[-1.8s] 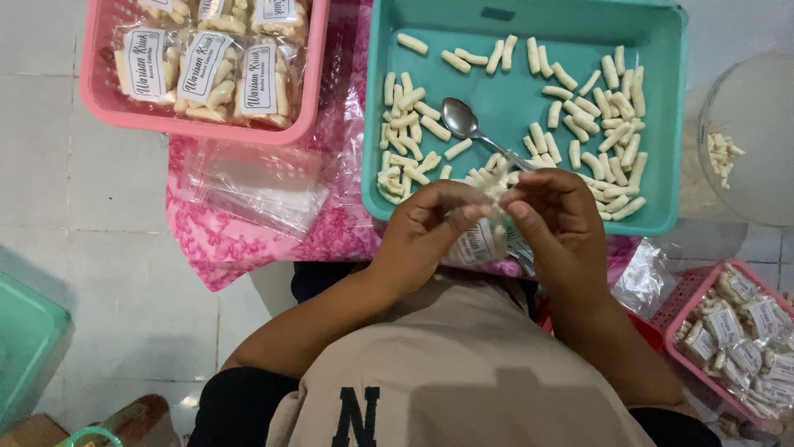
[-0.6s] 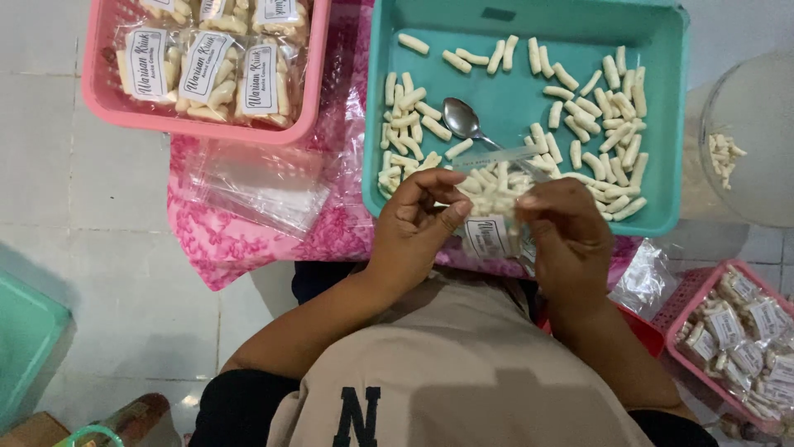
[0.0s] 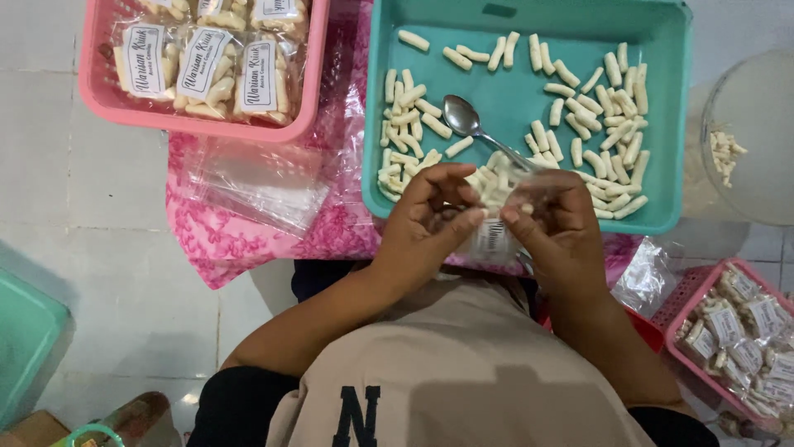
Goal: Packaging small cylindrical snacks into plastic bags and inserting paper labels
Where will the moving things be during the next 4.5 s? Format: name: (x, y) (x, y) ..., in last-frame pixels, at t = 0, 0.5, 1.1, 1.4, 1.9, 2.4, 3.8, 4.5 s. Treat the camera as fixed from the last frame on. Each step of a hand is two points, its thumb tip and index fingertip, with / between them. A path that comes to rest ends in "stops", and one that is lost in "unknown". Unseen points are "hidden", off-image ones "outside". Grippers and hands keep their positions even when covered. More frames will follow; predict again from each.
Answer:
labeled bag of snacks: (494, 219) (488, 214) (488, 221) (489, 221) (488, 220) (484, 220) outside outside
left hand: (482, 216)/(471, 169) (492, 225)/(480, 177) (482, 225)/(472, 194) (486, 234)/(475, 199) (469, 212)/(459, 197) (467, 207)/(468, 191) (295, 199)/(268, 159) (326, 212)/(316, 180)
right hand: (507, 210)/(529, 185) (480, 234)/(497, 184) (492, 235)/(512, 180) (508, 218)/(508, 211) (506, 210)/(508, 202) (514, 199)/(516, 198) outside (397, 120)/(388, 87)

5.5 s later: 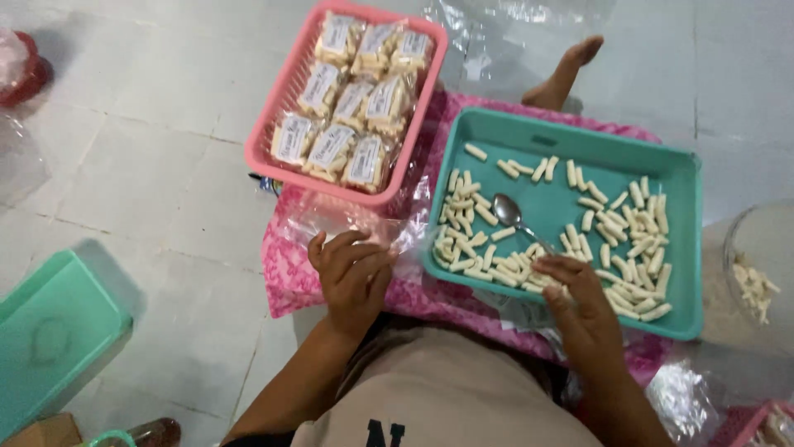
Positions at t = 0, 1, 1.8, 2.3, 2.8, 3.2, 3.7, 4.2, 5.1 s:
clear unlabeled plastic bag: (366, 236) (501, 301) (490, 285) (491, 280) (495, 335) (517, 321) (527, 327) (512, 345) (500, 331)
left hand: (391, 258)/(389, 260) (506, 307)/(492, 307) (513, 306)/(499, 296) (489, 290)/(496, 282) (505, 323)/(481, 319) (508, 317)/(505, 319) (513, 342)/(508, 330) (517, 352)/(503, 346) (498, 311)/(501, 300)
right hand: (548, 290)/(533, 272) (523, 327)/(524, 297) (523, 322)/(517, 307) (538, 310)/(533, 315) (532, 331)/(542, 295) (542, 318)/(567, 287) (550, 333)/(573, 309) (534, 344)/(527, 304) (536, 347)/(528, 296)

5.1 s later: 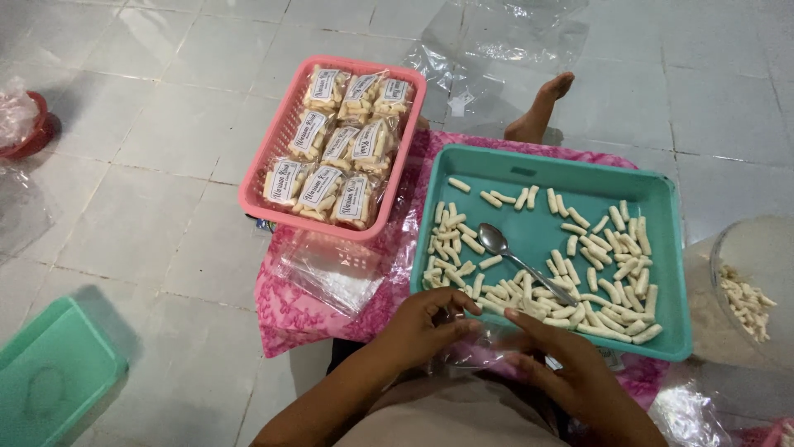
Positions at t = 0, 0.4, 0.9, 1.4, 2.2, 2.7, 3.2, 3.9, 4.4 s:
clear unlabeled plastic bag: (478, 348) (479, 341) (460, 290) (454, 285) (450, 297) (395, 279) stops
metal spoon: (512, 257) (512, 257) (512, 257) (512, 257) (512, 257) (502, 273) (495, 272) (602, 296) (602, 290)
left hand: (473, 327)/(476, 317) (466, 313)/(471, 294) (453, 261)/(454, 227) (420, 250)/(437, 243) (426, 262)/(440, 254) (356, 249)/(369, 242) (360, 253)/(375, 247) (361, 255)/(376, 250) (367, 255)/(380, 247)
right hand: (514, 362)/(503, 312) (520, 348)/(508, 316) (488, 351)/(493, 295) (517, 331)/(520, 303) (499, 334)/(489, 313) (552, 316)/(551, 298) (525, 313)/(538, 303) (666, 300)/(678, 297) (664, 314)/(667, 313)

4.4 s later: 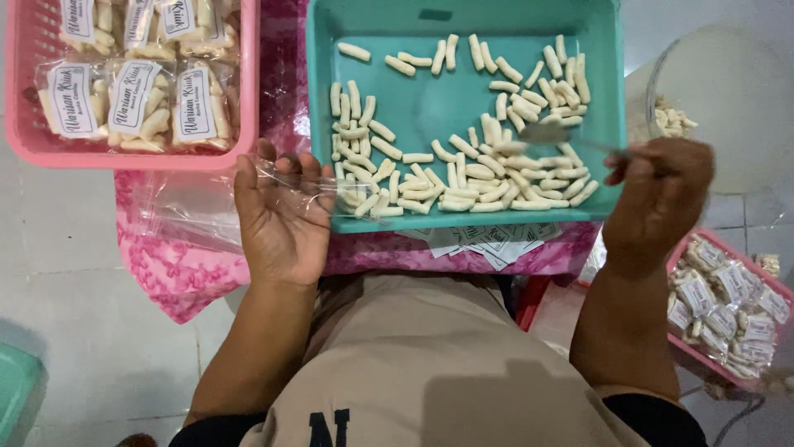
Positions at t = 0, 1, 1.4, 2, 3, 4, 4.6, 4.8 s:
clear unlabeled plastic bag: (304, 192) (297, 195) (307, 191) (334, 158) (418, 132) (387, 121) (396, 123) (400, 123)
metal spoon: (577, 142) (620, 117) (571, 163) (529, 136) (487, 145) (527, 138) (511, 106) (537, 69)
left hand: (241, 165)/(259, 146) (236, 172)/(253, 151) (246, 166)/(266, 147) (270, 125)/(300, 128) (354, 100)/(388, 107) (334, 101)/(361, 103) (341, 105)/(376, 99) (336, 105)/(379, 100)
right hand: (647, 149)/(652, 148) (662, 106)/(665, 100) (609, 134)/(601, 119) (582, 101)/(577, 90) (560, 161)/(562, 149) (592, 104)/(586, 95) (588, 90)/(602, 77) (687, 115)/(694, 91)

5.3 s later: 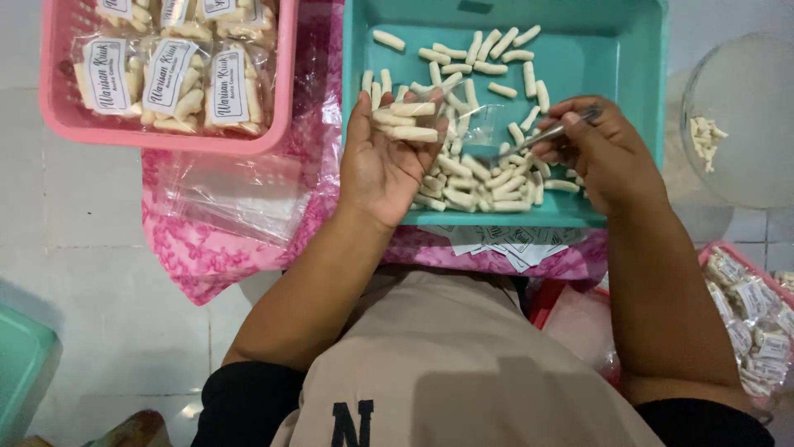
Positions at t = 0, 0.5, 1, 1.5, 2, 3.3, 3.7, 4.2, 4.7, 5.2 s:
clear unlabeled plastic bag: (419, 122) (417, 117) (435, 120) (418, 118) (420, 112) (441, 118) (460, 134) (520, 98) (513, 109) (478, 152)
metal spoon: (527, 143) (568, 127) (606, 73) (608, 92) (541, 147) (566, 152) (549, 163) stops
left hand: (358, 100)/(391, 101) (357, 99)/(387, 99) (373, 103)/(409, 103) (360, 100)/(412, 90) (361, 96)/(398, 92) (377, 100)/(423, 96) (402, 114)/(437, 112) (405, 121)/(433, 104) (411, 135)/(400, 89) (475, 190)/(476, 146)
right hand: (571, 117)/(560, 110) (641, 92)/(632, 83) (758, 21)/outside (706, 80)/(704, 64) (595, 112)/(584, 105) (616, 174)/(627, 152) (483, 178)/(527, 149) (605, 40)/(623, 72) (564, 85)/(568, 89) (576, 106)/(627, 15)

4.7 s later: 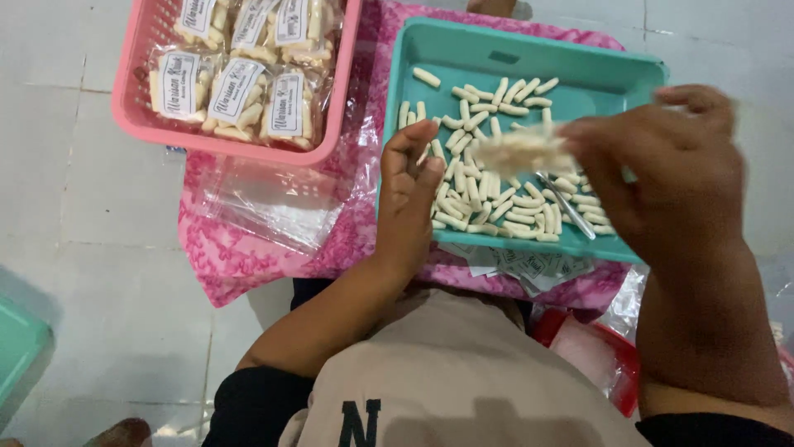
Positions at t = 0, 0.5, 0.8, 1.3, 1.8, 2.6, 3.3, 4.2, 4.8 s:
clear unlabeled plastic bag: (527, 151) (492, 186) (495, 193) (495, 195) (485, 200) (475, 208) (485, 210) (485, 219) (472, 203)
left hand: (438, 166)/(430, 127) (488, 219)/(490, 181) (500, 225)/(498, 189) (494, 209)/(494, 181) (477, 188)/(484, 174) (476, 184)/(476, 178) (471, 184)/(470, 174) (480, 194)/(482, 184) (457, 171)/(459, 159)
right hand: (571, 136)/(575, 139) (582, 153)/(624, 87) (515, 188)/(515, 177) (519, 195)/(518, 188) (508, 196)/(501, 187) (480, 212)/(487, 181) (505, 196)/(498, 178) (503, 200)/(502, 190) (492, 226)/(497, 193)

